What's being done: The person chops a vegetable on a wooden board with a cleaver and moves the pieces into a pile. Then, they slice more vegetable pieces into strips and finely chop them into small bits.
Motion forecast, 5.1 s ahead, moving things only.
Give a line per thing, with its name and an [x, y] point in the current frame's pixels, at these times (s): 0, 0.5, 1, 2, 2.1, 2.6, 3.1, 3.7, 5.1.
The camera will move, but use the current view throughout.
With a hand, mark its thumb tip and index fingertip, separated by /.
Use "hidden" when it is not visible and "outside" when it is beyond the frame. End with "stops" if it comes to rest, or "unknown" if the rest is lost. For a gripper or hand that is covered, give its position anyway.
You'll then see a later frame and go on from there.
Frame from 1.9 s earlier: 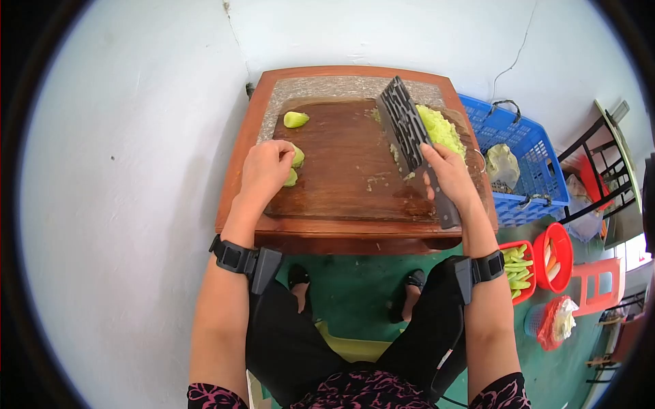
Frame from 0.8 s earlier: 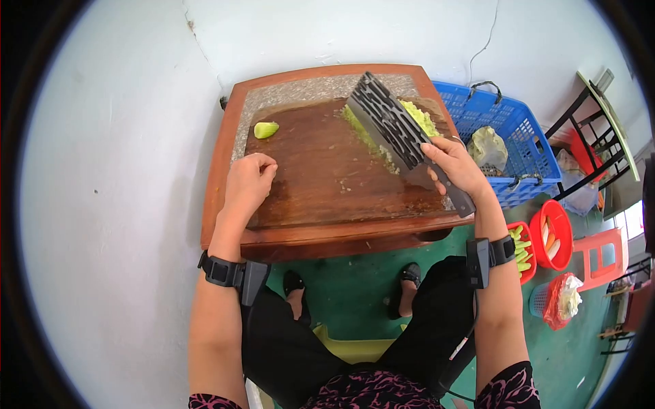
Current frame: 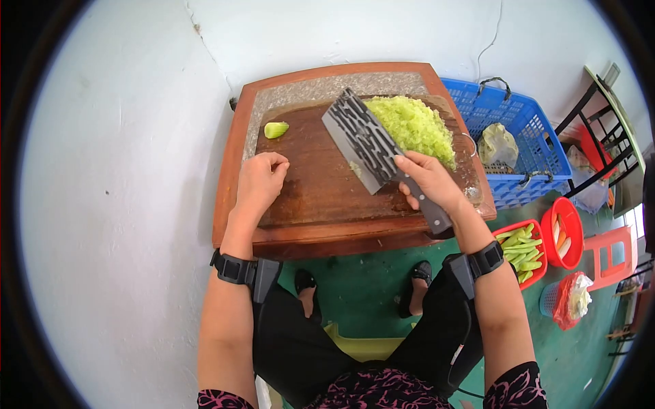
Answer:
cleaver with patterned blade: [375, 154] [435, 101] [412, 116] [401, 143] [409, 137] [430, 127] [461, 120] [497, 136] [484, 110]
left hand: [284, 163]/[282, 161] [284, 165]/[283, 164] [294, 169]/[293, 167] [311, 163]/[310, 160] [308, 163]/[308, 160] [305, 164]/[304, 163] [455, 173]/[436, 126] [459, 150]/[449, 115] [427, 115]/[411, 103]
right hand: [397, 157]/[391, 167] [451, 125]/[445, 118] [423, 152]/[424, 136] [422, 158]/[417, 156] [427, 153]/[422, 151] [454, 140]/[451, 139] [478, 136]/[475, 141] [499, 153]/[489, 151] [479, 142]/[483, 128]

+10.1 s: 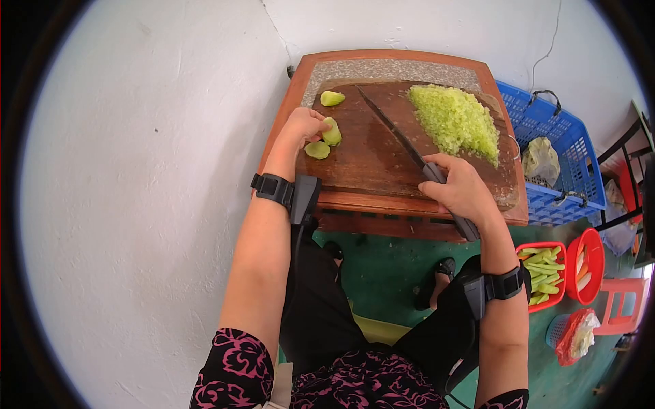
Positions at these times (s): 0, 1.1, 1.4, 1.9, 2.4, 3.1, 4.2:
cleaver with patterned blade: [409, 149] [419, 143] [419, 143] [428, 154] [435, 158] [429, 166] [409, 146]
stack of oval green vegetable slices: [332, 131] [334, 132] [335, 133] [349, 129] [336, 133] [388, 146] [386, 150]
left hand: [330, 126]/[326, 123] [333, 130]/[324, 122] [336, 134]/[332, 125] [351, 124]/[349, 124] [332, 132]/[337, 117] [383, 141]/[384, 125] [382, 163]/[385, 154]
right hand: [426, 187]/[427, 167] [434, 177]/[430, 165] [434, 176]/[430, 166] [436, 177]/[435, 166] [437, 183]/[437, 174] [433, 188]/[435, 185] [438, 180]/[438, 169]

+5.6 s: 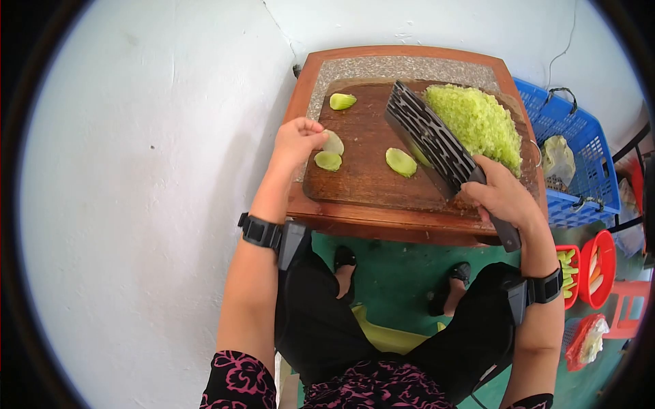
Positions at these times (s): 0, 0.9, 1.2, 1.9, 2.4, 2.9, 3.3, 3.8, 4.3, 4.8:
cleaver with patterned blade: [442, 152] [441, 155] [429, 158] [431, 152] [426, 156] [424, 155] [427, 154] [419, 156] [423, 150] [416, 154]
thin translucent vegetable slice: [332, 143] [330, 156] stops
left hand: [326, 133]/[321, 131] [349, 156]/[346, 146] [398, 179]/[401, 166] [405, 176]/[407, 165] [405, 175]/[406, 166] [404, 176]/[408, 166] [404, 176]/[407, 167] [403, 176]/[406, 167] stops
right hand: [471, 188]/[471, 181] [465, 188]/[466, 175] [453, 194]/[461, 180] [457, 189]/[464, 175] [456, 193]/[461, 183] [449, 189]/[454, 179] [458, 189]/[462, 180] [447, 197]/[455, 182] [453, 190]/[459, 178] [450, 195]/[455, 184]

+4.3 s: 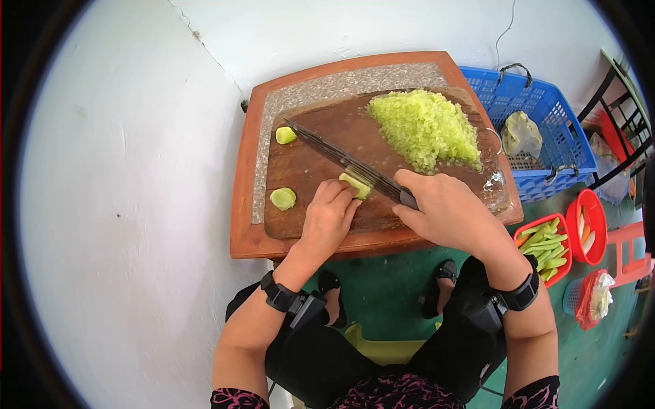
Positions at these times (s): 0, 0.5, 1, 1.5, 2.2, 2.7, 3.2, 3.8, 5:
cleaver with patterned blade: [366, 174] [361, 178] [366, 175] [360, 180] [360, 179] [357, 180] [353, 177] [354, 181] [351, 183]
right hand: [405, 208]/[410, 193] [404, 212]/[408, 199] [402, 209]/[407, 194] [406, 211]/[407, 199] [393, 209]/[401, 193] [398, 215]/[403, 202] [390, 205]/[395, 196] [391, 217]/[401, 202] [391, 217]/[397, 203]

